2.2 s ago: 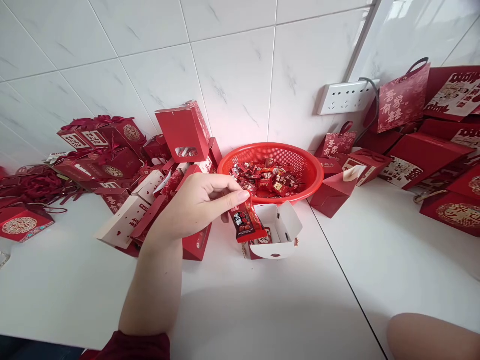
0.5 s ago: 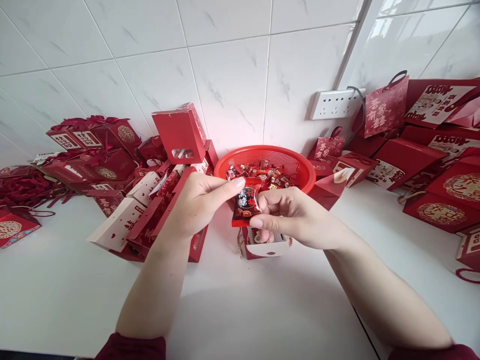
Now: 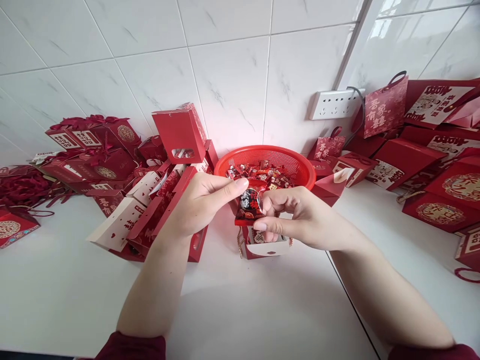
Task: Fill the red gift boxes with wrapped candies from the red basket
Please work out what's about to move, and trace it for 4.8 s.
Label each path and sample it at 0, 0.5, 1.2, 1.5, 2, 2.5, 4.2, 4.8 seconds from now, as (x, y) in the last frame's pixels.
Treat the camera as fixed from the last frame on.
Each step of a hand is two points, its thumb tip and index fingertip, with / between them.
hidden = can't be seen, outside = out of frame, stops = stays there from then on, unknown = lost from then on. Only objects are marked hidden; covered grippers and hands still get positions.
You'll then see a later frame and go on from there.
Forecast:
red gift box with gold cord handles: (265, 243) (267, 233) (267, 234) (263, 235) (264, 233) (271, 228) (128, 147) (138, 154)
left hand: (248, 181)/(216, 209) (239, 205)/(243, 207) (253, 229)/(259, 227) (259, 216)/(260, 215) (262, 232)/(259, 220) (267, 243)/(259, 224) (132, 134)/(110, 125) (154, 147)/(123, 142)
right hand: (257, 233)/(274, 227) (290, 199)/(288, 206) (278, 233)/(285, 230) (274, 242)/(282, 238) (279, 219)/(269, 211) (289, 211)/(294, 209) (295, 202)/(300, 204) (293, 196)/(299, 198)

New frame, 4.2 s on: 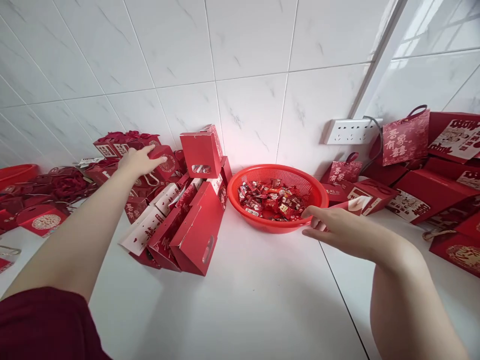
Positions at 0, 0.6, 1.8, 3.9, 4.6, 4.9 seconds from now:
red gift box with gold cord handles: (161, 162) (167, 167) (175, 166) stops
gift box with cartoon couple print: (351, 208) (351, 208) (351, 208) (360, 218) (354, 199) (279, 266)
left hand: (166, 152)/(149, 142) (181, 161)/(156, 155) (183, 166)/(173, 161) (288, 294)/(299, 270) (274, 230)/(282, 224) (273, 214)/(280, 210)
right hand: (307, 227)/(312, 229) (306, 220)/(312, 222) (305, 220)/(313, 224) (381, 202)/(380, 190) (411, 183)/outside (310, 246)/(288, 252)

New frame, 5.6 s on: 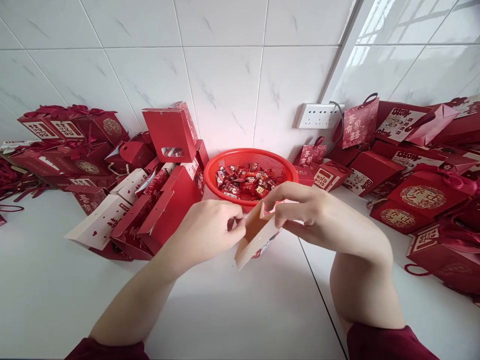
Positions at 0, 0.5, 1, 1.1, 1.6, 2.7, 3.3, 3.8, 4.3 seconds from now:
gift box with cartoon couple print: (257, 235) (269, 244) (279, 230) (293, 214) (350, 192) stops
red gift box with red cord handles: hidden hidden hidden hidden hidden (307, 132) (274, 199) (248, 205) (239, 241)
left hand: (243, 221)/(227, 232) (226, 226)/(215, 241) (240, 212)/(236, 221) (236, 210)/(235, 213) (234, 215)/(235, 217) (234, 206)/(234, 205) (242, 211)/(231, 203) (222, 197)/(208, 209) (235, 193)/(209, 210)
right hand: (282, 216)/(281, 231) (318, 239)/(315, 261) (293, 207)/(289, 209) (314, 195)/(310, 193) (334, 164)/(337, 159) (320, 144)/(320, 126) (291, 170)/(267, 170) (276, 186)/(265, 182) (248, 243)/(243, 227)

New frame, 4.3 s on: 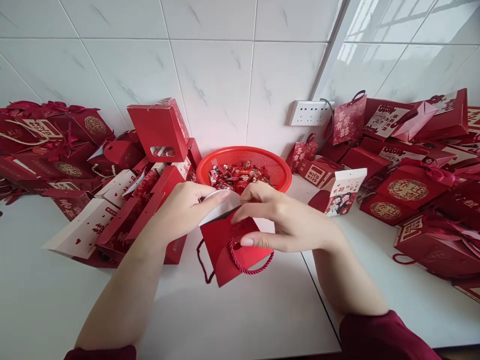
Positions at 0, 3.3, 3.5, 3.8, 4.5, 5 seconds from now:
red gift box with red cord handles: (234, 243) (243, 239) (240, 241) (240, 241) (231, 228) (236, 230)
left hand: (229, 194)/(202, 212) (229, 274)/(237, 292) (230, 224)/(231, 233) (235, 239)/(231, 230) (228, 248)/(219, 227) (229, 240)/(234, 248)
right hand: (243, 245)/(238, 228) outside/(344, 311) unknown

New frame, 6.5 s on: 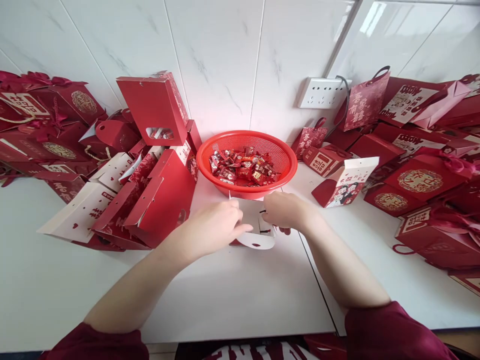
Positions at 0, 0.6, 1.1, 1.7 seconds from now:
red gift box with red cord handles: (253, 224) (247, 224) (242, 229) (236, 224)
left hand: (248, 225)/(231, 233) (236, 210)/(219, 225) (229, 205)/(234, 193) (230, 196)/(228, 199)
right hand: (270, 216)/(274, 227) (264, 208)/(280, 218) (248, 182)/(240, 176) (244, 182)/(239, 177)

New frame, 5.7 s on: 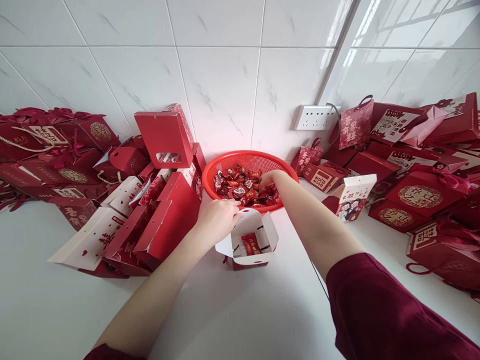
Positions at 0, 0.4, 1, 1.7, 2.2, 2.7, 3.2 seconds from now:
red candy packet with white label: hidden hidden (271, 194) (299, 225) hidden hidden hidden

